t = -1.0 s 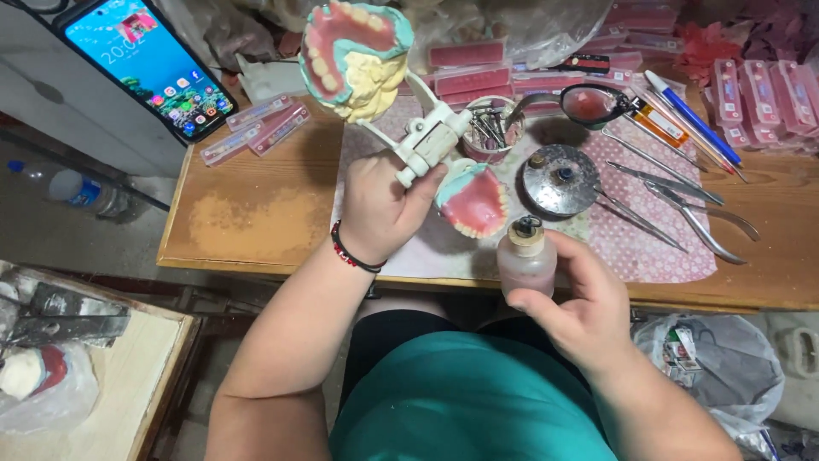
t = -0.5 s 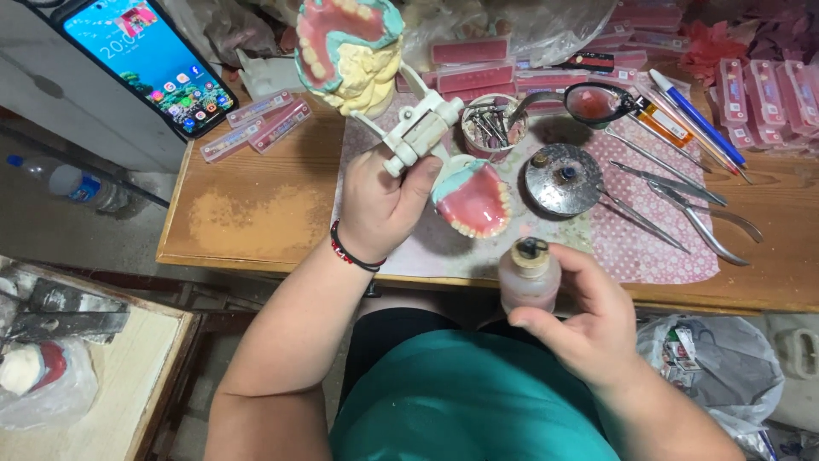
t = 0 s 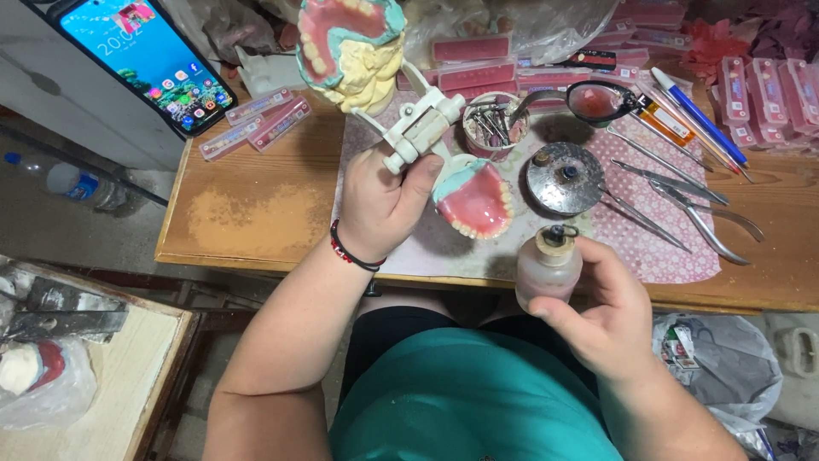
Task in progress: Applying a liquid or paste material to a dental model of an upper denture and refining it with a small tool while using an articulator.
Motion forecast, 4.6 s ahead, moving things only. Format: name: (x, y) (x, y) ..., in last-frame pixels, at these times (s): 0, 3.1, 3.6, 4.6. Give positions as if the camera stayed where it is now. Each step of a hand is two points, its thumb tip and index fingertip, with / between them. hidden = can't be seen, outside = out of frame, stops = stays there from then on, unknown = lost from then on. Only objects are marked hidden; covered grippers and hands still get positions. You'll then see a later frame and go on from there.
white articulator with denture models: (422, 131) (429, 157) (448, 161) (452, 163)
translucent plastic torch bottle: (548, 271) (812, 208) stops
metal wax carving tool: (644, 219) (644, 219) (662, 209) (700, 186)
left hand: (433, 161)/(441, 125) (432, 198)/(464, 185) (454, 196)/(479, 190) (463, 196)/(486, 200)
right hand: (533, 307)/(563, 246) outside/(818, 229) (681, 219)/(668, 208) (685, 176)/(670, 173)

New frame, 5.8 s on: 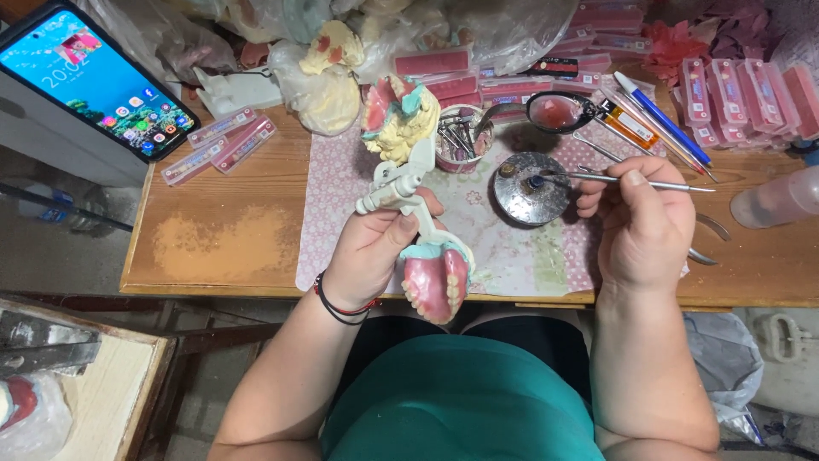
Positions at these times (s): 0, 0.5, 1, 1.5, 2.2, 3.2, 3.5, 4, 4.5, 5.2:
white articulator with denture models: (401, 188) (405, 191) (412, 201) (414, 201) (413, 200) (408, 197) (406, 197) (414, 194) (417, 197) (420, 195)
metal wax carving tool: (633, 182) (625, 184) (591, 239) (540, 278) (536, 274) (531, 265) (538, 257) (617, 196) (620, 199) (552, 259)
right hand: (629, 172)/(615, 172) (624, 174)/(613, 176) (620, 232)/(597, 230) (571, 278)/(553, 269) (570, 274)/(550, 266) (565, 259)/(537, 259) (577, 248)/(545, 248) (626, 178)/(604, 183) (626, 183)/(608, 185) (566, 257)/(539, 257)

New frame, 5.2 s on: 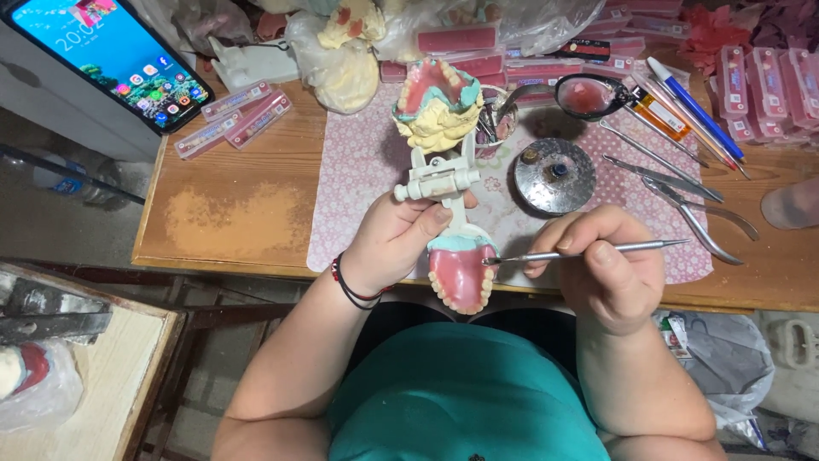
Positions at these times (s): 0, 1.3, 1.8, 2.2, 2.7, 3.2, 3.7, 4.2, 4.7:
metal wax carving tool: (585, 252) (541, 238) (542, 236) (543, 239) (559, 236) (598, 268) (603, 282) (591, 299) (604, 284)
left hand: (447, 207)/(472, 196) (445, 217)/(470, 202) (443, 214)/(468, 197) (444, 216)/(471, 199) (444, 215)/(473, 211) stops
right hand: (594, 251)/(563, 250) (564, 222)/(540, 226) (563, 220)/(541, 225) (563, 223)/(540, 228) (585, 225)/(549, 228) (593, 275)/(566, 263) (580, 286)/(559, 274) (555, 296)/(540, 289) (578, 286)/(559, 274)

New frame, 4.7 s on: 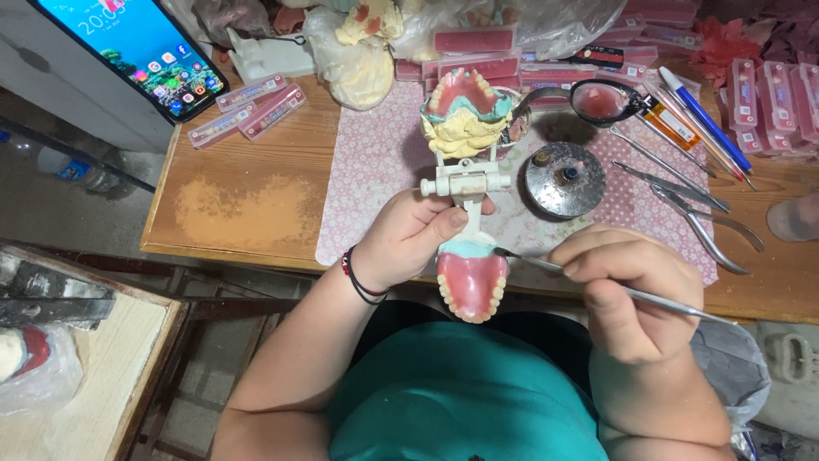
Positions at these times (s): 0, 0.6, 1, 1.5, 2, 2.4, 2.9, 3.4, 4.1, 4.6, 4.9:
white articulator with denture models: (466, 181) (458, 183) (457, 181) (452, 180) (443, 179) (438, 171) (447, 168) (446, 167) (459, 165) (453, 165) (447, 166)
translucent plastic torch bottle: (796, 218) (796, 218) (796, 218) (796, 218) (796, 218) (796, 218) (796, 218) outside (550, 268) (550, 281) (548, 285)
metal wax carving tool: (614, 287) (592, 259) (565, 247) (550, 249) (541, 250) (651, 228) (644, 216) (655, 221) stops
left hand: (464, 214)/(491, 210) (462, 203)/(488, 214) (459, 211)/(485, 216) (457, 210)/(482, 223) (454, 210)/(478, 215) (443, 205)/(471, 206) (455, 199)/(474, 178) (454, 198)/(474, 177) (456, 195)/(476, 169) (451, 197)/(472, 171) (452, 199)/(479, 177)
right hand: (595, 285)/(574, 273) (614, 255)/(579, 256) (589, 239)/(560, 241) (574, 232)/(547, 236) (564, 232)/(540, 237) (687, 222)/(655, 223) (654, 224)/(650, 214) (806, 213)/outside (541, 309)/(560, 237) (551, 319)/(559, 252) (550, 317)/(548, 256)

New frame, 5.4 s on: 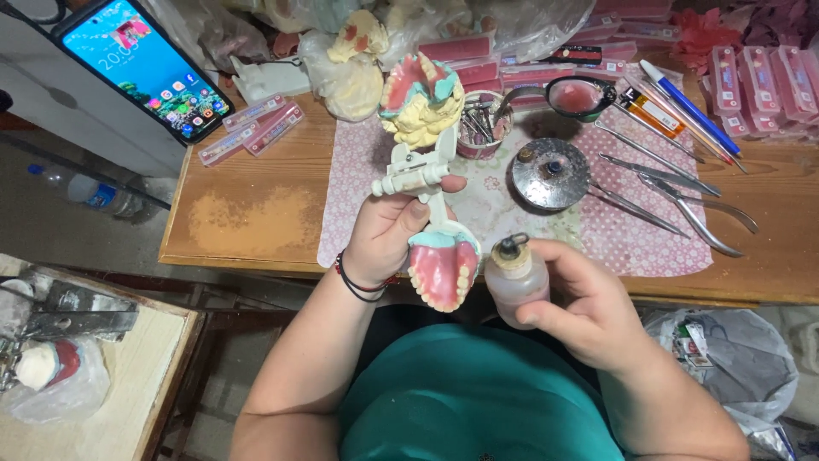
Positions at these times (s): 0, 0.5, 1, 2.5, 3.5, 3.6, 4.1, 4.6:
white articulator with denture models: (417, 175) (411, 180) (424, 199) (430, 189) stops
translucent plastic torch bottle: (516, 280) (511, 293) (734, 210) (793, 206) stops
metal wax carving tool: (640, 211) (640, 211) (640, 211) (673, 154) (672, 148) (679, 149) (650, 175) (646, 175)
left hand: (426, 200)/(455, 187) (424, 203)/(456, 189) (432, 225)/(454, 204) (439, 211)/(461, 196) (440, 213)/(463, 200) (440, 215)/(461, 194) (440, 214)/(466, 203) (443, 213)/(467, 201)
right hand: (524, 317)/(518, 256) (514, 333)/(511, 269) (712, 220)/(767, 191) (651, 145)/(648, 127) (670, 140)/(651, 127) (677, 141)/(657, 130) (653, 160)/(627, 165) (646, 161)/(623, 164)

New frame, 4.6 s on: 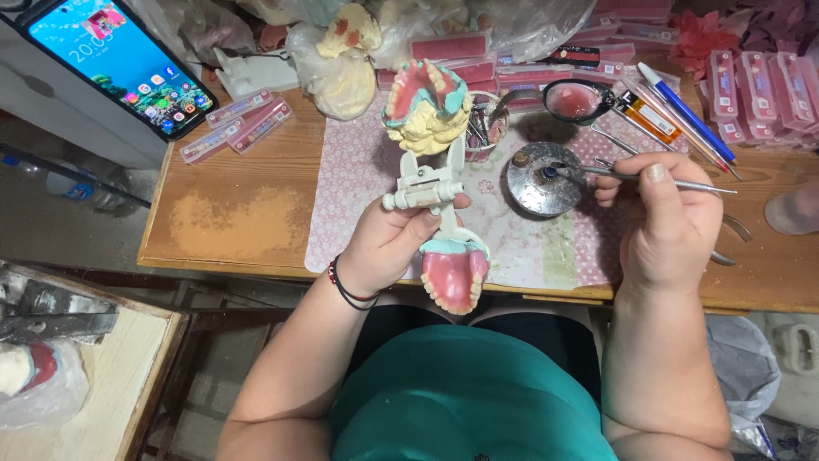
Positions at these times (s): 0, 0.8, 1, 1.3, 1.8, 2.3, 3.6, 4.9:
metal wax carving tool: (648, 179) (623, 181) (621, 181) (622, 180) (594, 246) (563, 258) (562, 254) (675, 162)
right hand: (649, 164)/(624, 167) (618, 169)/(603, 167) (619, 169)/(602, 168) (620, 170)/(605, 168) (615, 246)/(585, 239) (579, 259)/(556, 255) (585, 254)/(554, 248) (674, 152)/(661, 147)

